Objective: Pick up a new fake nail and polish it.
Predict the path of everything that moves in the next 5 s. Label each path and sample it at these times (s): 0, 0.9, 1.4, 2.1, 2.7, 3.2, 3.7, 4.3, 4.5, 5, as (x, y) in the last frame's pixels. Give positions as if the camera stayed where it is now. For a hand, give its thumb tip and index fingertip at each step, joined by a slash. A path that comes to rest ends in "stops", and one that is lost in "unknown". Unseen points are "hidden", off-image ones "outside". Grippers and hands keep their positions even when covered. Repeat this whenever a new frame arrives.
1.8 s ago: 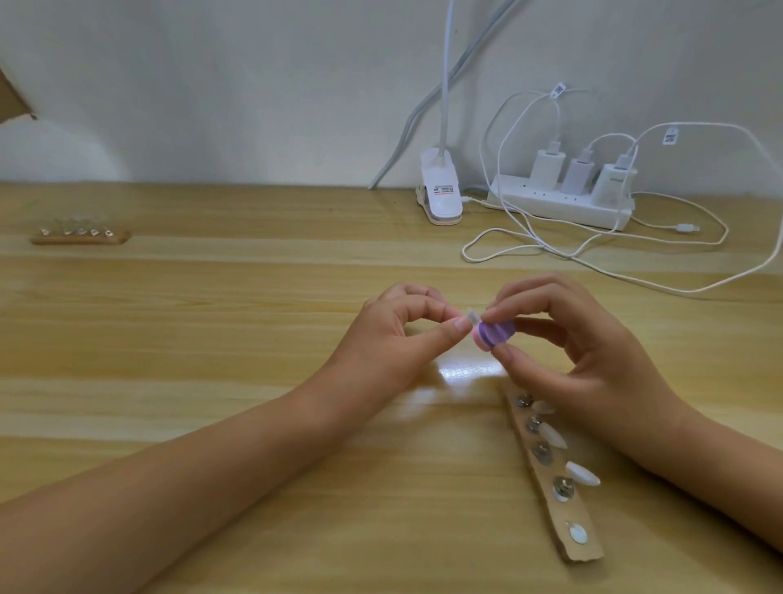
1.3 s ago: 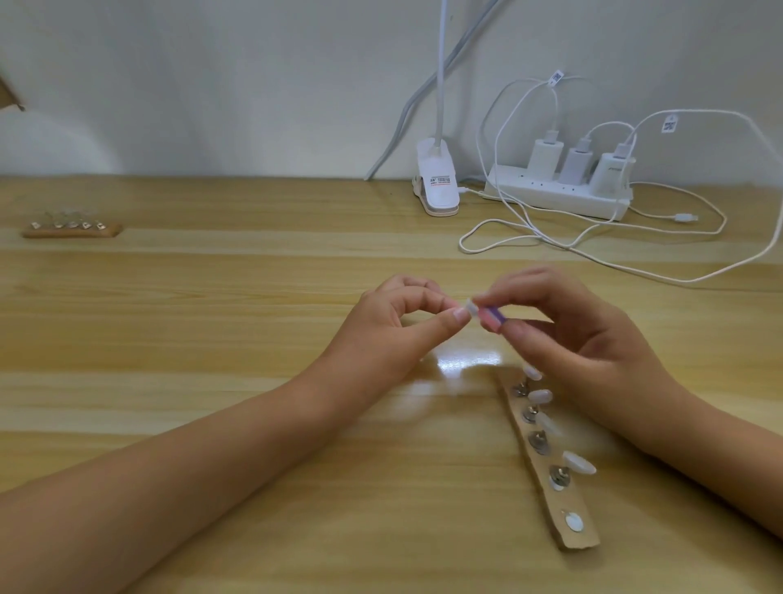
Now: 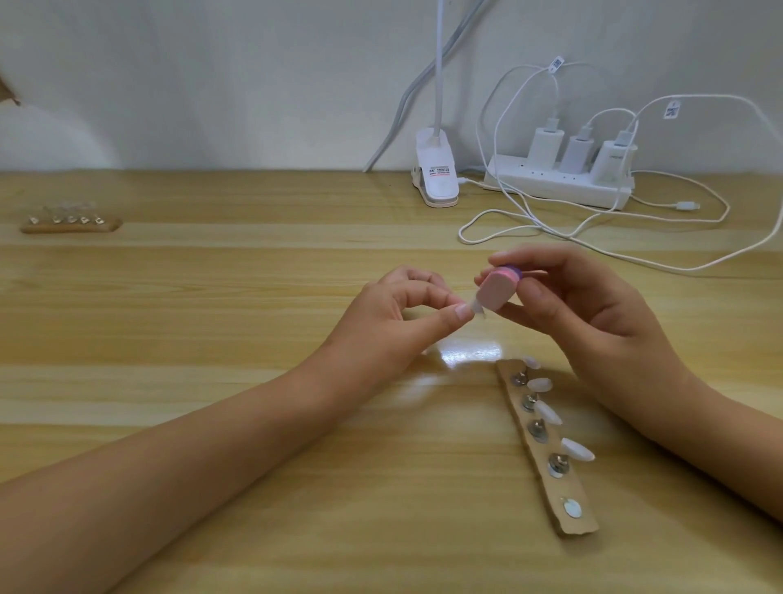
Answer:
translucent white fake nail on a metal stand: (477, 309) (480, 311) (481, 313) (476, 306) (474, 303) (473, 299) stops
pink and purple nail buffer: (498, 288) (488, 296) (488, 298) (494, 291) (493, 295) (487, 304) (490, 300) stops
right hand: (524, 283)/(494, 261) (505, 297)/(476, 277) (510, 295)/(479, 274) (514, 290)/(485, 271) (514, 291)/(482, 273) (509, 295)/(478, 279) (513, 295)/(481, 276) (506, 295)/(482, 274) stops

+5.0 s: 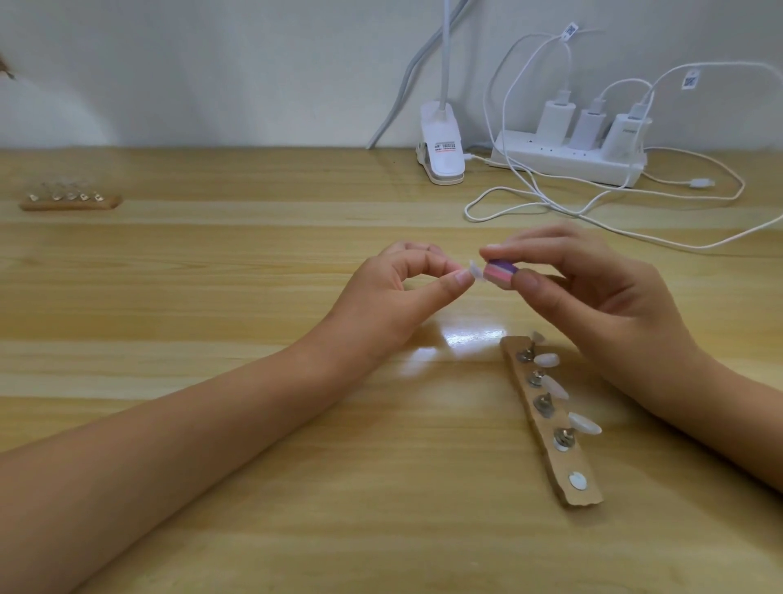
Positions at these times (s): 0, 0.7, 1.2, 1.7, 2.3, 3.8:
right hand: (514, 274)/(487, 250) (501, 288)/(478, 267) (498, 288)/(485, 265) (500, 281)/(487, 264) (497, 283)/(488, 265) (524, 262)/(494, 246)

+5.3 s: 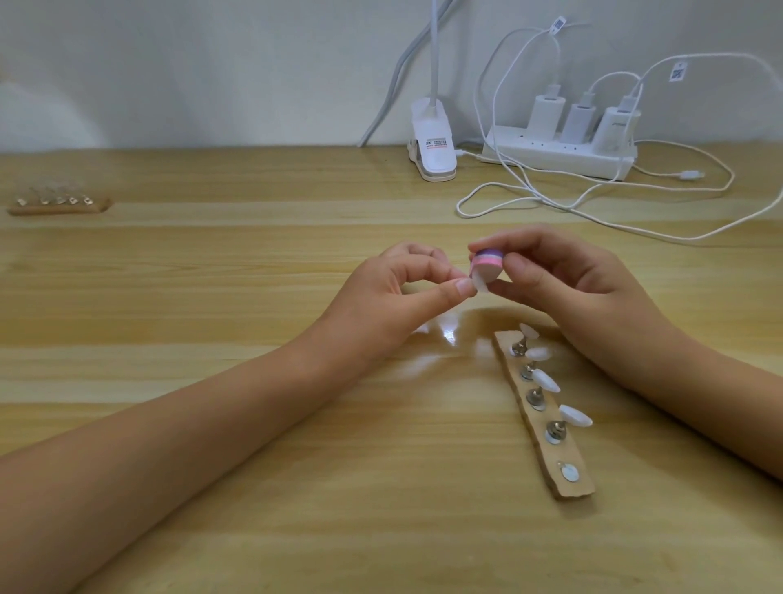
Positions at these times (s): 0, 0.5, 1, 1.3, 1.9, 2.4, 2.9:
pink and purple nail buffer: (487, 266) (487, 265) (498, 252) (484, 262) (485, 256) (484, 254) (495, 251)
left hand: (472, 285)/(475, 289) (471, 286)/(476, 289) (474, 284)/(476, 287) (473, 287)/(474, 290) (469, 285)/(471, 288) (469, 281)/(468, 287) (465, 273)/(461, 282)
right hand: (508, 265)/(476, 252) (507, 264)/(473, 252) (516, 251)/(486, 236) (510, 260)/(475, 244) (517, 253)/(486, 239) (518, 251)/(491, 235) (524, 248)/(498, 237)

